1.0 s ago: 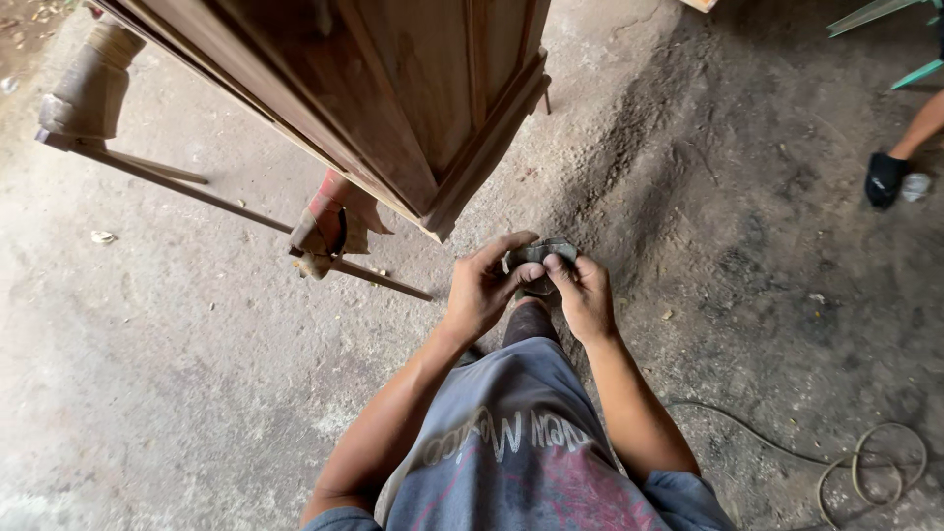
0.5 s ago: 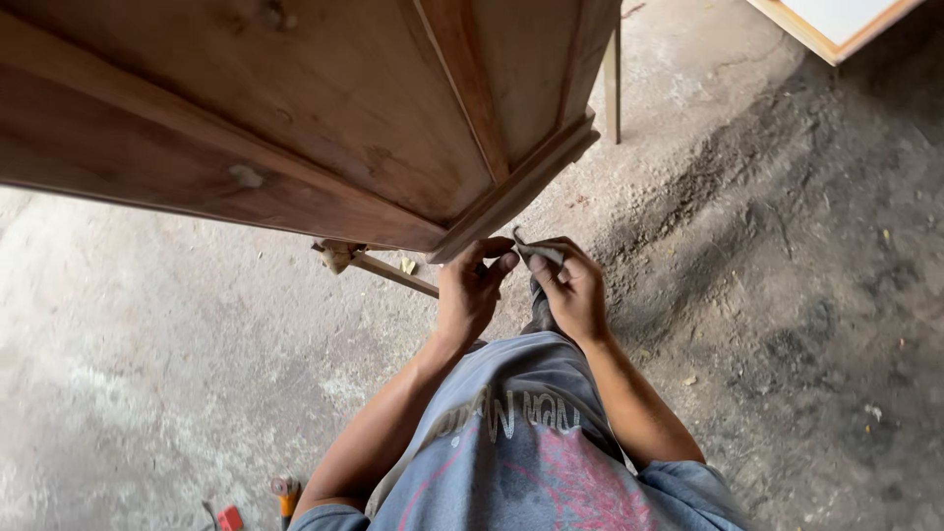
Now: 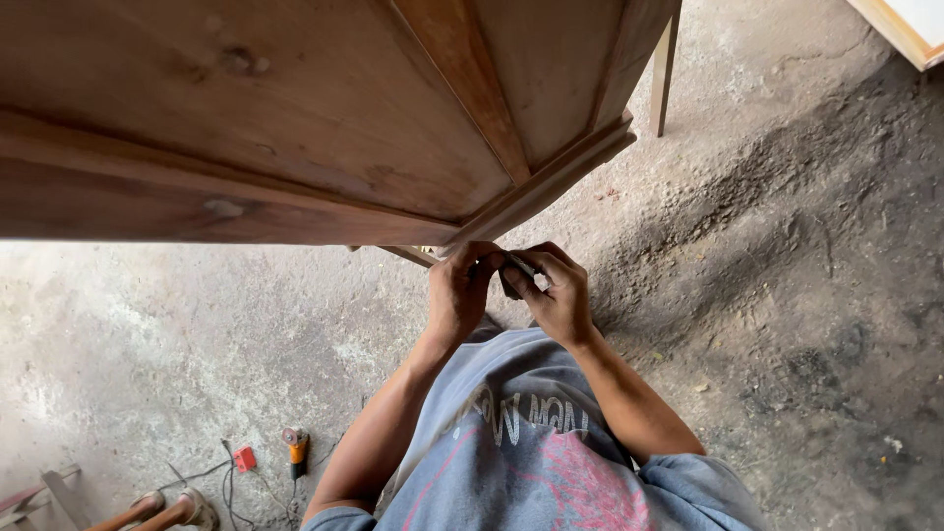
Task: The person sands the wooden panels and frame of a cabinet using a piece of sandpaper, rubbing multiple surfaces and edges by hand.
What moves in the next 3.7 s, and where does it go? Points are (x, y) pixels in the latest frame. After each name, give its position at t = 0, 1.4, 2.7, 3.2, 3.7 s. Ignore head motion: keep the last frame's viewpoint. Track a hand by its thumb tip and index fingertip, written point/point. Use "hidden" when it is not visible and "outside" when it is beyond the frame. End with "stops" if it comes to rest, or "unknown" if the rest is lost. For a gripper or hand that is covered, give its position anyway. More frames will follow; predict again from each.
folded gray sandpaper: (516, 270) (466, 251) (396, 176) (452, 307) (480, 373)
left hand: (496, 258)/(494, 252) (366, 328)/(351, 324) (394, 350)/(376, 324) (381, 323)/(377, 319) (456, 385)/(463, 361)
right hand: (509, 269)/(511, 253) (468, 246)/(470, 243) (397, 147)/(386, 136) (374, 57)/(355, 27) (485, 377)/(491, 360)

